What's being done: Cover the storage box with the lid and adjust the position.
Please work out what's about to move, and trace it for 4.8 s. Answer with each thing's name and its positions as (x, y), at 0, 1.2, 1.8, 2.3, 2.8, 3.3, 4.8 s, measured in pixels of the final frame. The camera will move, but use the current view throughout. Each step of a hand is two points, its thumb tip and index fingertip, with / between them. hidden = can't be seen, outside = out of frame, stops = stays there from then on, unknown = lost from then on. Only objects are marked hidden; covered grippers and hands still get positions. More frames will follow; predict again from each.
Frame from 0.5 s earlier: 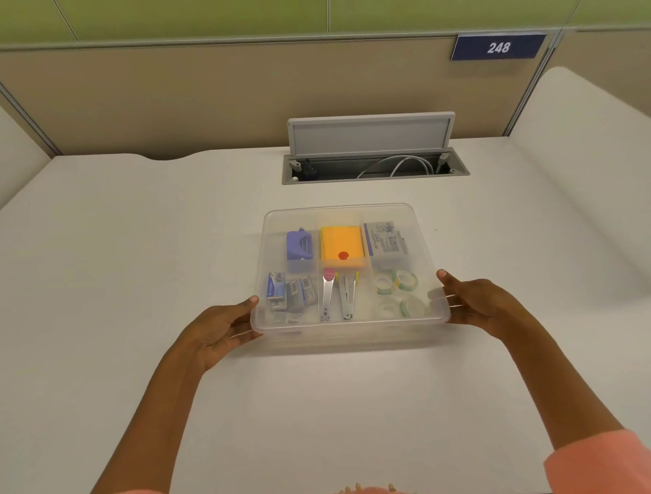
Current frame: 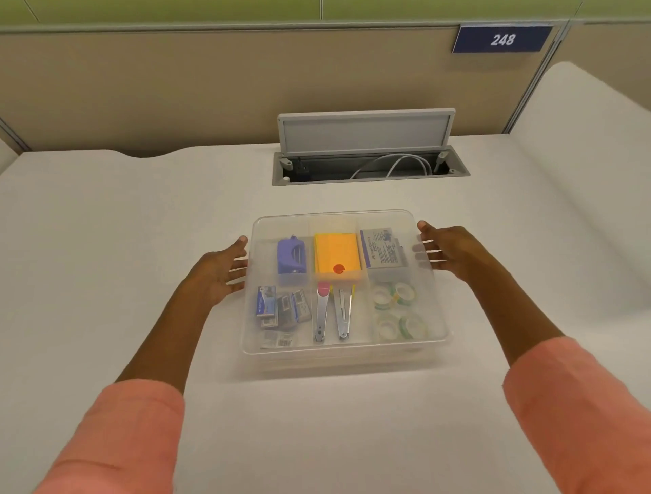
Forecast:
left hand: (248, 237)/(251, 253) (257, 203)/(274, 225) (264, 210)/(264, 227) (257, 233)/(245, 243) (248, 310)/(246, 306) (248, 301)/(242, 310) (261, 320)/(244, 308)
right hand: (418, 221)/(415, 239) (400, 192)/(386, 218) (396, 199)/(397, 220) (408, 229)/(413, 226) (433, 294)/(436, 285) (429, 286)/(434, 296) (434, 317)/(435, 311)

